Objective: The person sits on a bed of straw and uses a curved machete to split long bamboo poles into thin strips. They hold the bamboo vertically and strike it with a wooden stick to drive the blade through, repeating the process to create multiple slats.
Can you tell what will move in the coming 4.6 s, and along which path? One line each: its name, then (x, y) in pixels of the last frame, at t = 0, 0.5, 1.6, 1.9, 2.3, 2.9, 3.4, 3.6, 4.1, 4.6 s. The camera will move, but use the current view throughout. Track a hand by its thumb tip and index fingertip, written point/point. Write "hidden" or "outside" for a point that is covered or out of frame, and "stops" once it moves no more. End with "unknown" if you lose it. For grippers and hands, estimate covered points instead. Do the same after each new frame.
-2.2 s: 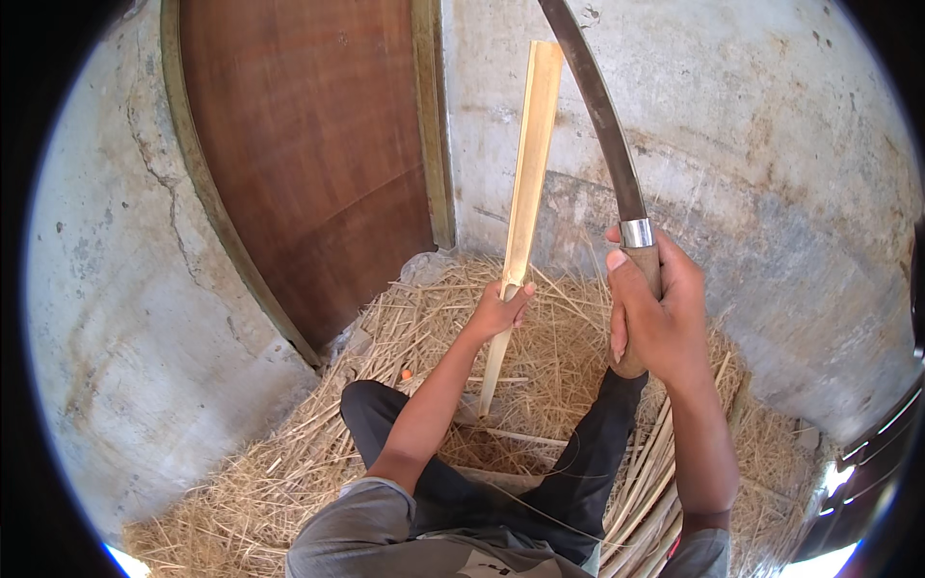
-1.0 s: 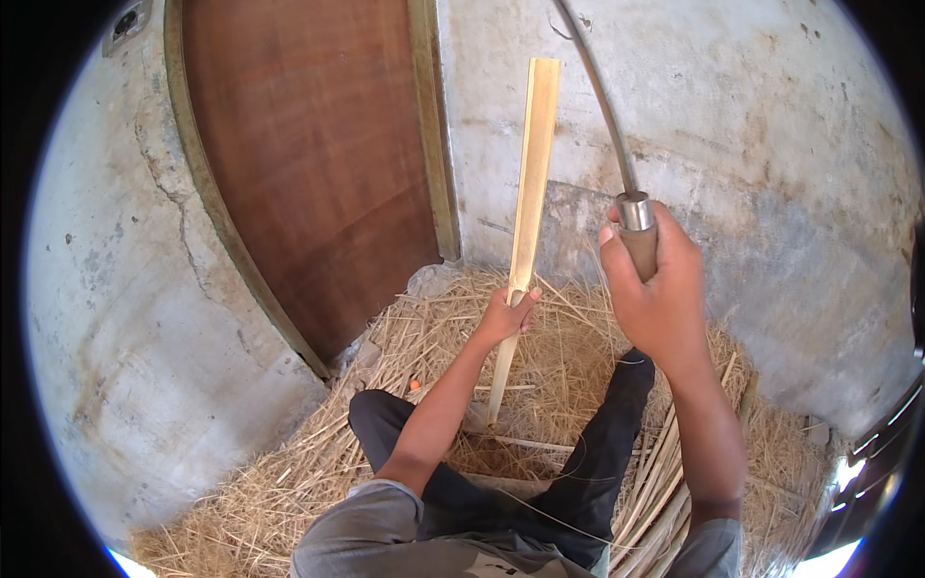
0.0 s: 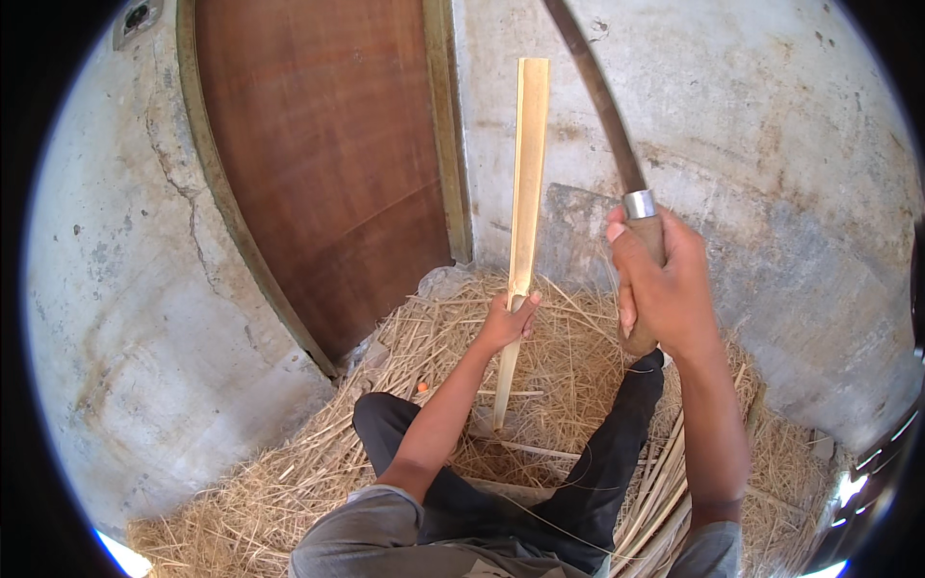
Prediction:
curved machete: (622, 152) (622, 131) (651, 161) (655, 136) (691, 111) (671, 105) (683, 130) (670, 121) (603, 191) (595, 191)
long pale bamboo slat: (525, 234) (526, 235) (534, 229) (525, 231) (550, 226) (511, 229) (543, 233) (541, 226) (496, 232) (493, 240)
left hand: (539, 293)/(530, 313) (540, 294)/(530, 316) (544, 299)/(537, 312) (506, 281)/(497, 265) outside outside (527, 79)/(529, 52) (505, 64)/(495, 48) (454, 168)/(458, 150) (458, 177)/(463, 162)
right hand: (611, 227)/(611, 231) (615, 202)/(615, 215) (653, 240)/(671, 263) (677, 203)/(695, 224) (728, 177)/(749, 190) (744, 197)/(761, 200) (748, 202)/(760, 204) (733, 194)/(743, 182) (674, 253)/(673, 233) (675, 249)/(680, 245)

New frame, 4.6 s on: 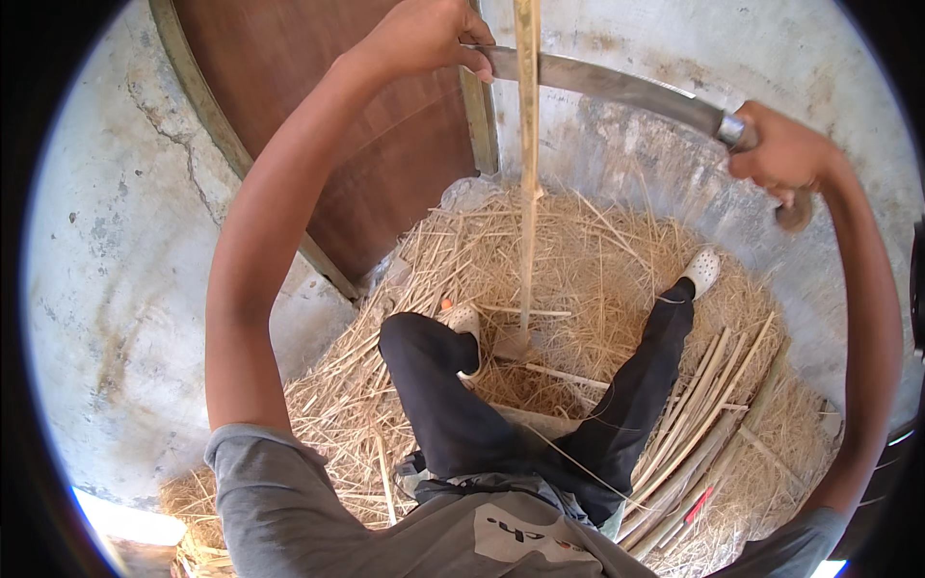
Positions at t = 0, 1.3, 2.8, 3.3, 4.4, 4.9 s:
curved machete: (653, 97) (474, 166) (532, 167) (505, 169) (472, 167) (489, 185)
long pale bamboo slat: (529, 144) (556, 146) (611, 154) (586, 153) (552, 140) (577, 144)
thick wooden stick: hidden hidden (721, 348) (770, 271) (863, 257) (818, 254)
left hand: (485, 73)/(491, 58) (430, 229)/(404, 224) (472, 221)/(444, 215) (447, 227)/(422, 223) (421, 221)/(399, 218) (434, 232)/(408, 227)
right hand: (741, 179)/(746, 176) (658, 355)/(674, 342) (679, 443)/(690, 432) (742, 388)/(756, 358) (826, 328)/(840, 297) (809, 318)/(818, 288)

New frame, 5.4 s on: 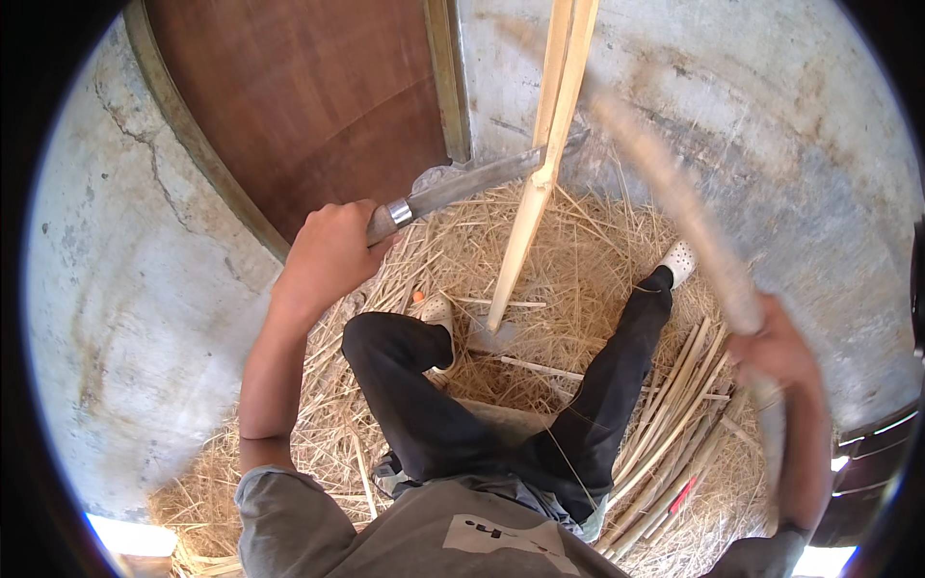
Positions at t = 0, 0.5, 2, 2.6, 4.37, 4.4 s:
curved machete: (457, 188) (445, 216) (445, 309) (450, 322) (457, 354) (457, 355)
long pale bamboo slat: (552, 137) (541, 139) (502, 137) (499, 136) (463, 142) (463, 144)
thick wooden stick: (715, 253) (637, 289) (680, 252) (650, 254) (586, 264) (586, 268)
left hand: (395, 238)/(372, 230) (391, 253)/(370, 243) (430, 349)/(407, 348) (439, 360)/(420, 358) (441, 389)/(435, 389) (442, 389)/(435, 389)
right hand: (739, 333)/(749, 300) (653, 381)/(663, 349) (661, 341)/(664, 323) (640, 342)/(640, 323) (585, 311)/(592, 303) (580, 323)/(589, 316)

